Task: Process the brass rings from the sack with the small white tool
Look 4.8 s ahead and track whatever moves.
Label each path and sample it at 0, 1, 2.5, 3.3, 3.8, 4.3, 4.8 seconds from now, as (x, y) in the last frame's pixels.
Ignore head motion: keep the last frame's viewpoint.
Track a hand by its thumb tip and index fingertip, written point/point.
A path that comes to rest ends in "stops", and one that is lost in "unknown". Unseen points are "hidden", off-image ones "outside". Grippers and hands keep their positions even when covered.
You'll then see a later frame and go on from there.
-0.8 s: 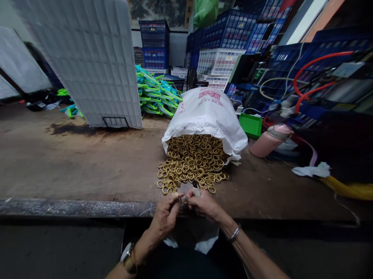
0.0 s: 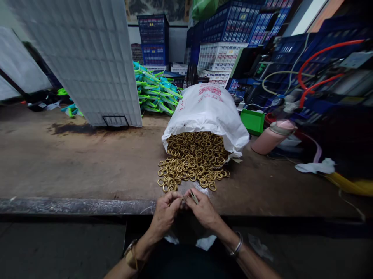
small white tool: (194, 198) (194, 195) (176, 186) (196, 182) (195, 186) (200, 184) (194, 188)
bunch of brass rings: hidden hidden (161, 220) (165, 211) hidden hidden hidden
brass ring: hidden hidden hidden (188, 183) (187, 196) (186, 191) (183, 191)
left hand: (184, 198)/(184, 202) (183, 201)/(181, 207) (167, 200)/(168, 203) (169, 193)/(171, 201) (184, 194)/(189, 191) (181, 194)/(182, 198) (185, 191)/(183, 199)
right hand: (184, 197)/(186, 203) (184, 194)/(184, 200) (174, 188)/(172, 184) (191, 183)/(192, 187) (190, 200)/(189, 198) (189, 184)/(191, 189) (185, 188)/(190, 194)

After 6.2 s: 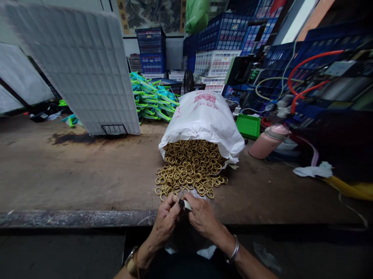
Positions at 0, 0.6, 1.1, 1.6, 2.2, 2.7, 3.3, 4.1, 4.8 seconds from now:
small white tool: (186, 205) (185, 191) (177, 187) (179, 189) (188, 197) (189, 199) (188, 206) (189, 192) (189, 204)
bunch of brass rings: hidden (167, 223) (160, 214) (161, 214) hidden hidden hidden (172, 229) (169, 224)
left hand: (181, 202)/(178, 208) (171, 202)/(175, 212) (162, 200)/(166, 202) (166, 195)/(166, 201) (175, 198)/(175, 203) (180, 201)/(180, 210) (184, 201)/(181, 207) (176, 207)/(181, 219) (174, 205)/(175, 211)
right hand: (193, 212)/(184, 207) (187, 193)/(183, 192) (182, 189)/(178, 186) (188, 193)/(181, 186) (180, 195)/(180, 198) (181, 198)/(184, 205) (190, 208)/(186, 210) (191, 193)/(192, 192) (189, 204)/(185, 203)

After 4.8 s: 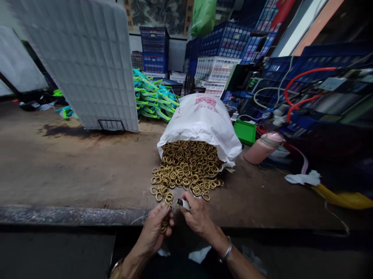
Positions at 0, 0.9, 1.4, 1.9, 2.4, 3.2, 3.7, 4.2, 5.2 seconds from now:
small white tool: (185, 205) (183, 208) (184, 206) (182, 211) (177, 217) (177, 195) (180, 194) (185, 200) (187, 204)
bunch of brass rings: (164, 225) hidden hidden hidden hidden (156, 237) (155, 224) hidden hidden
brass ring: hidden hidden hidden hidden hidden hidden (173, 192) (172, 200) (175, 207)
left hand: (170, 205)/(170, 212) (173, 211)/(173, 218) (170, 211)/(170, 218) (172, 214)/(172, 222) (173, 211)/(171, 220) (162, 213)/(164, 224) (160, 206)/(161, 211) (170, 201)/(172, 207) (173, 206)/(172, 214)
right hand: (184, 205)/(181, 204) (174, 204)/(179, 213) (174, 205)/(174, 213) (174, 208)/(177, 216) (183, 223)/(175, 219) (178, 196)/(175, 193) (174, 194)/(174, 197) (174, 198)/(174, 203) (179, 202)/(179, 210)

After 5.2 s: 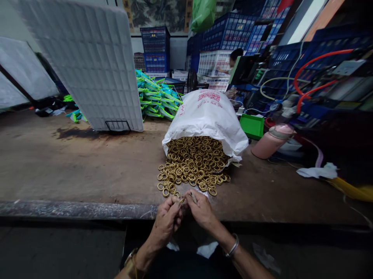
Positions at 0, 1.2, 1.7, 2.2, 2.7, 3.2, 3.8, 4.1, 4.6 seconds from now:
small white tool: (194, 198) (179, 191) (190, 188) (191, 202) (192, 198) (190, 202) (187, 207) (185, 205) (178, 195)
brass ring: hidden hidden hidden (183, 199) (182, 204) (180, 203) (179, 204) (178, 204) (161, 208)
brass ring: hidden (174, 201) (174, 201) (174, 201) (174, 201) (174, 201) (174, 201) (174, 201) (168, 208)
right hand: (186, 197)/(186, 204) (183, 194)/(179, 193) (187, 188)/(186, 190) (187, 200)/(185, 199) (183, 196)/(185, 205) (181, 198)/(183, 208) (187, 208)/(185, 212) (192, 210)/(185, 206) (179, 198)/(177, 194)

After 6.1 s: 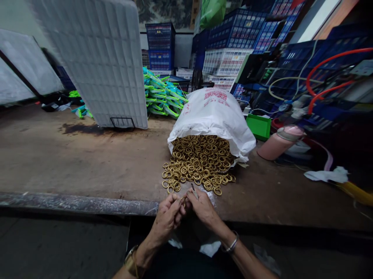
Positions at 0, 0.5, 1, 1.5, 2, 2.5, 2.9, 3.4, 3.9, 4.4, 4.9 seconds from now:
small white tool: (195, 193) (186, 203) (186, 202) (190, 198) (192, 198) (197, 192) (194, 198) (191, 198) (207, 169) (207, 162) (202, 183)
brass ring: hidden hidden (179, 205) (183, 199) (183, 198) (185, 197) (186, 194) (185, 196) hidden hidden hidden
bunch of brass rings: hidden hidden (159, 212) (168, 217) hidden hidden hidden hidden (177, 212) (174, 204) hidden
left hand: (181, 197)/(182, 207) (182, 201)/(181, 209) (163, 195)/(164, 200) (175, 197)/(175, 201) (185, 199)/(186, 205) (185, 194)/(184, 201) (185, 191)/(183, 196) (185, 194)/(182, 202) (184, 193)/(187, 199) (178, 190)/(178, 192) (187, 191)/(188, 185)
right hand: (187, 192)/(188, 202) (192, 208)/(183, 203) (185, 204)/(184, 202) (191, 200)/(188, 199) (185, 195)/(187, 202) (188, 191)/(189, 201) (195, 199)/(190, 200) (198, 204)/(189, 200) (210, 170)/(205, 163) (210, 165)/(207, 162) (194, 189)/(195, 190)

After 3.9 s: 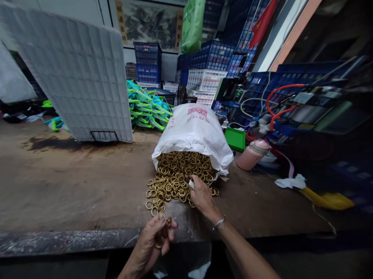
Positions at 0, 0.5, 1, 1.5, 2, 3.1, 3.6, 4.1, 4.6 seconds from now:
small white tool: (191, 184) (191, 177) (186, 202) (182, 208) (185, 206) (175, 212) (169, 187) (170, 188) (169, 217)
brass ring: hidden hidden (178, 212) (171, 213) (173, 213) (168, 217) hidden hidden hidden
bunch of brass rings: (159, 241) (157, 230) hidden hidden hidden hidden (152, 237) (148, 233) (150, 237)
left hand: (167, 217)/(170, 223) (161, 213)/(161, 215) (170, 213)/(172, 206) (171, 214)/(171, 219) (172, 212)/(171, 219) (170, 218)/(167, 227) (158, 216)/(161, 219) (152, 213)/(159, 211) (153, 211)/(157, 217)
right hand: (194, 186)/(190, 178) (194, 180)/(192, 177) (179, 209)/(180, 210) (171, 209)/(175, 216) (177, 204)/(177, 213) (182, 215)/(177, 214) (172, 188)/(170, 185) (169, 190)/(166, 187) (158, 215)/(156, 222)

